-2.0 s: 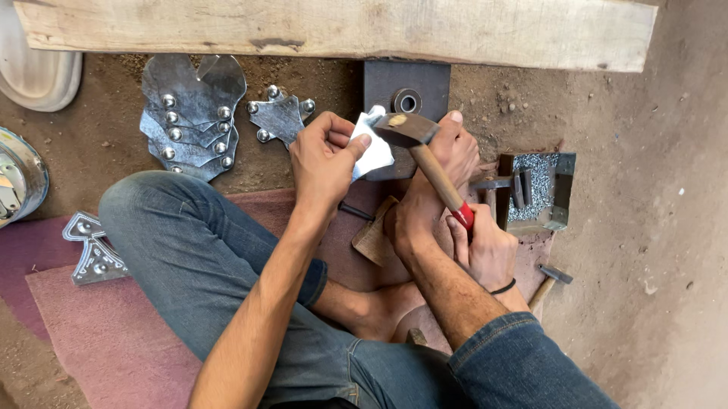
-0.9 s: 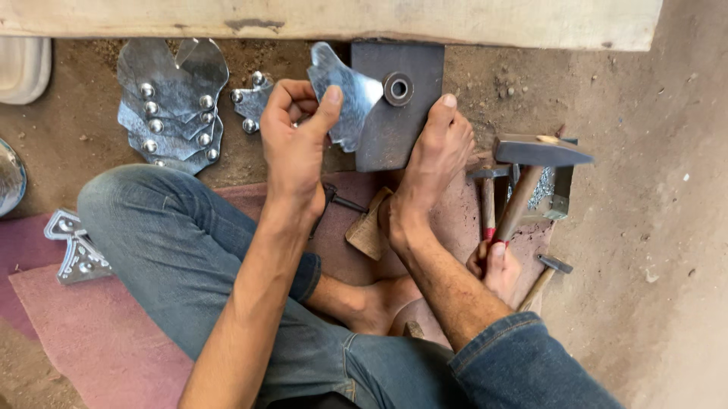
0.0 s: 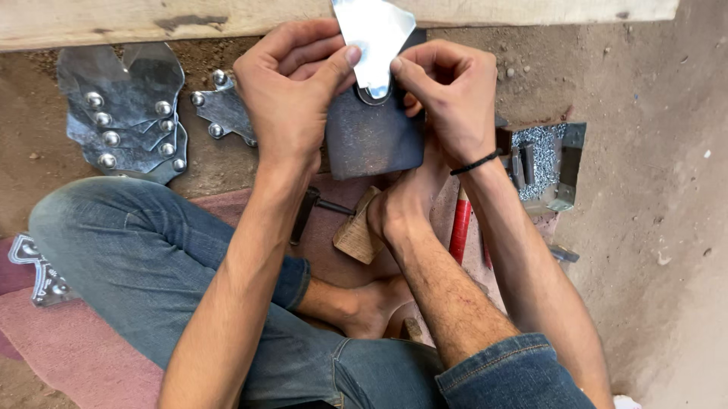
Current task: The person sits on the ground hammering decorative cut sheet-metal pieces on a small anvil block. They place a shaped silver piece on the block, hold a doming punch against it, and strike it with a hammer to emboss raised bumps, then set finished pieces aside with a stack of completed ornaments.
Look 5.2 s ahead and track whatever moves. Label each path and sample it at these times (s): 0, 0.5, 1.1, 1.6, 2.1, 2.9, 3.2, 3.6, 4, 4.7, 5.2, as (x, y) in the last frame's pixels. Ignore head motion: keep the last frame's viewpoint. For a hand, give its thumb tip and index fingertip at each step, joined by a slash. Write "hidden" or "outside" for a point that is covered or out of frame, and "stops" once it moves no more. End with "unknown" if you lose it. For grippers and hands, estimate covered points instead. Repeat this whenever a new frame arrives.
large hammer with red grip: (463, 204) (463, 204) (463, 204) (463, 204) (464, 181) (640, 156) outside (633, 144) (564, 146) (476, 148) (451, 136)
shaped silver plate with embossed tips: (373, 40) (373, 47) (373, 48) (385, 58) (350, 11) (350, 11) (350, 11) (350, 11) (350, 11) (376, 66) (383, 53)
dark steel doming punch: (304, 215) (304, 215) (298, 192) (373, 53) (394, 57) (394, 47) (410, 77) (413, 59) (400, 29) (403, 33) (400, 12)
left hand: (354, 52)/(339, 25) (310, 61)/(294, 49) (304, 211)/(302, 179) (387, 72)/(383, 49) (407, 80)/(403, 37) (411, 65)/(409, 37) (407, 90)/(417, 51) (407, 86)/(415, 50) (412, 62)/(410, 26) outside outside/(416, 8)
right hand: (400, 69)/(400, 74) (397, 64)/(397, 69) (397, 65)/(398, 67) (392, 59)/(395, 62) (459, 110)/(455, 107) (440, 99)/(425, 107) (437, 103)/(422, 105) (441, 104)/(430, 107) (446, 112)/(429, 118) (470, 201)/(477, 191) (460, 201)/(467, 196)

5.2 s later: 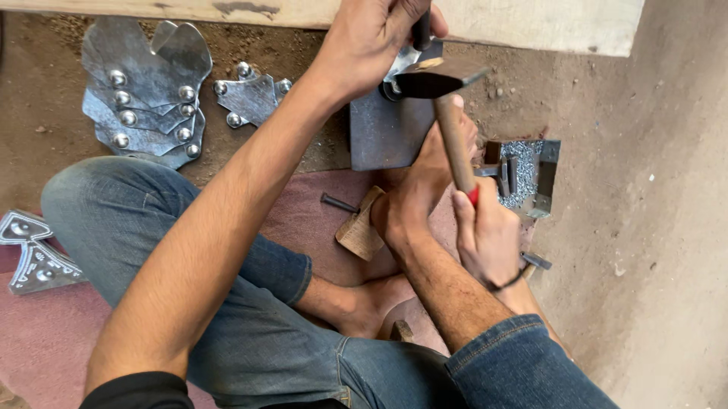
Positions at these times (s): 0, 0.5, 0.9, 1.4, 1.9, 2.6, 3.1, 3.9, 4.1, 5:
large hammer with red grip: (454, 142) (444, 135) (502, 153) (463, 190) (463, 190) (463, 190) (463, 190) (541, 151) hidden hidden
shaped silver plate with embossed tips: (403, 61) (405, 58) (399, 31) (407, 47) (406, 17) (385, 35) (396, 27) (392, 18) stops
dark steel doming punch: (422, 27) (421, 34) (361, 54) (374, 64) (347, 51) (320, 62) (402, 36) (422, 56) (424, 61) (431, 70)
left hand: outside/(432, 27) (425, 3)/(433, 29) (389, 61)/(363, 67) (370, 70)/(390, 31) (398, 39)/(378, 45) (367, 51)/(350, 68) (412, 54)/(418, 23) (416, 73)/(437, 29) (410, 79)/(433, 41) (410, 84)/(433, 48)
right hand: (458, 202)/(464, 198) (448, 187)/(458, 189) (483, 168)/(462, 194) (445, 78)/(435, 24) (434, 40)/(425, 27) (414, 54)/(414, 41) (412, 60)/(415, 50) (442, 124)/(425, 131) (435, 103)/(431, 104) (446, 106)/(421, 117)

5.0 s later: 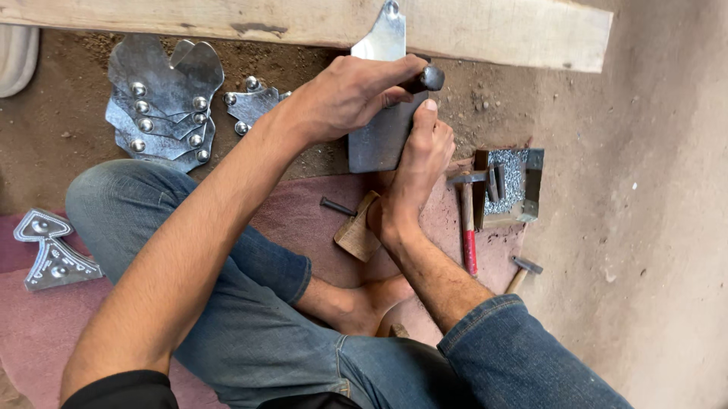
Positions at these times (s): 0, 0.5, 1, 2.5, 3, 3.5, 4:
large hammer with red grip: hidden hidden (547, 183) (468, 159) (491, 163) (439, 193) (439, 193)
shaped silver plate with embossed tips: (382, 41) (382, 41) (382, 41) (394, 81) (385, 54) (384, 47) (366, 83)
dark steel doming punch: (419, 83) (422, 83) (427, 41) (425, 51) (362, 146) (310, 209) (310, 209)
left hand: (401, 95)/(419, 64) (404, 101)/(421, 69) (427, 53)/(435, 36) (412, 28)/(429, 54) (379, 128)/(368, 127) (361, 31)/(357, 78) (342, 87)/(339, 87)
right hand: (433, 115)/(412, 126) (432, 110)/(412, 126) (427, 107)/(412, 118) (461, 204)/(464, 212) (495, 205)/(467, 226) (393, 85)/(405, 77) (433, 131)/(438, 119)

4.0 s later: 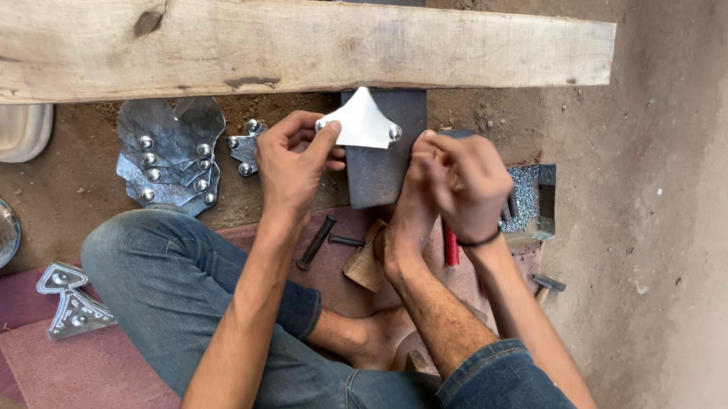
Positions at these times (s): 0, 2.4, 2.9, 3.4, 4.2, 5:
large hammer with red grip: (452, 233) (452, 233) (452, 233) (452, 233) (520, 146) outside
shaped silver plate with embossed tips: (359, 123) (265, 149) stops
left hand: (337, 125)/(335, 124) outside outside outside outside outside
right hand: (433, 159)/(437, 147) (426, 176)/(415, 186) (492, 255)/(501, 232) (442, 205)/(461, 185) (513, 199)/(513, 175) (435, 55)/(438, 27)

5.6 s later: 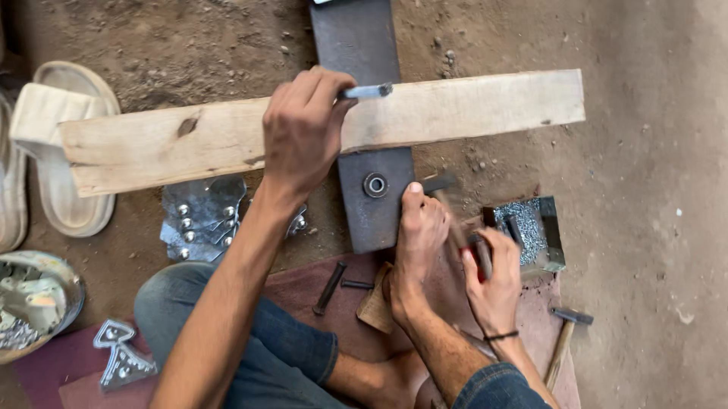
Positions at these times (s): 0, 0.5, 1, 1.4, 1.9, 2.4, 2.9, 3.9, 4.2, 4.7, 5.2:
large hammer with red grip: (457, 229) (426, 273) stops
stack of flat silver blanks: (364, 92) (368, 195) (344, 185) (332, 179) (357, 198) (282, 136) (281, 143) stops
flat silver blank with tab: hidden hidden hidden (361, 182) (382, 189) (381, 166) (405, 163) (381, 200) (391, 190) (382, 201) (381, 204)
left hand: (349, 104)/(345, 88) (347, 211)/(348, 199) (325, 192)/(325, 177) (325, 193)/(319, 175) (346, 206)/(337, 194) (270, 134)/(259, 121) (387, 215)/(363, 166) (384, 226)/(364, 182) (391, 218)/(368, 178) (380, 222)/(363, 187) (377, 231)/(351, 187)
right hand: (469, 249)/(483, 230) (386, 198)/(384, 177) (377, 188)/(373, 167) (395, 180)/(390, 168) (403, 185)/(399, 177) (407, 173)/(404, 152) (427, 163)/(424, 144) (398, 225)/(398, 177) (405, 210)/(414, 171) (399, 222)/(397, 183) (395, 226)/(407, 174)

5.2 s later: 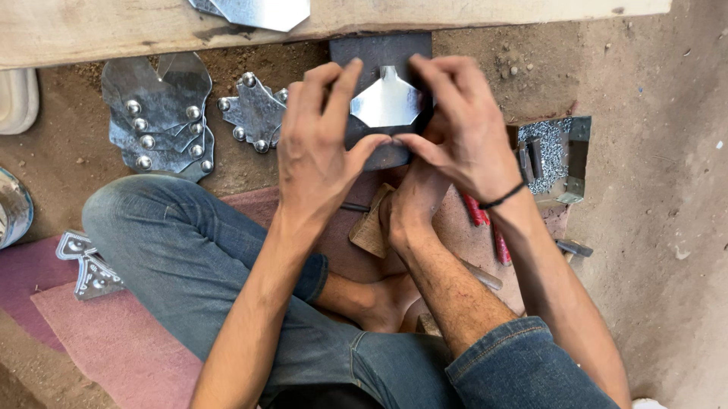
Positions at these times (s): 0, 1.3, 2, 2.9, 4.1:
large hammer with red grip: (468, 200) (465, 157) (668, 191) outside (522, 171)
dark steel doming punch: hidden (298, 89) (394, 77) (394, 68) (407, 93)
left hand: (380, 142)/(348, 79) (310, 99)/(306, 65) (395, 91)/(410, 45) (393, 81)/(407, 34) (388, 100)/(412, 61)
right hand: (402, 137)/(425, 65) (465, 188)/(477, 177) (592, 247)/(560, 246) (451, 98)/(436, 121) (531, 222)/(527, 236)

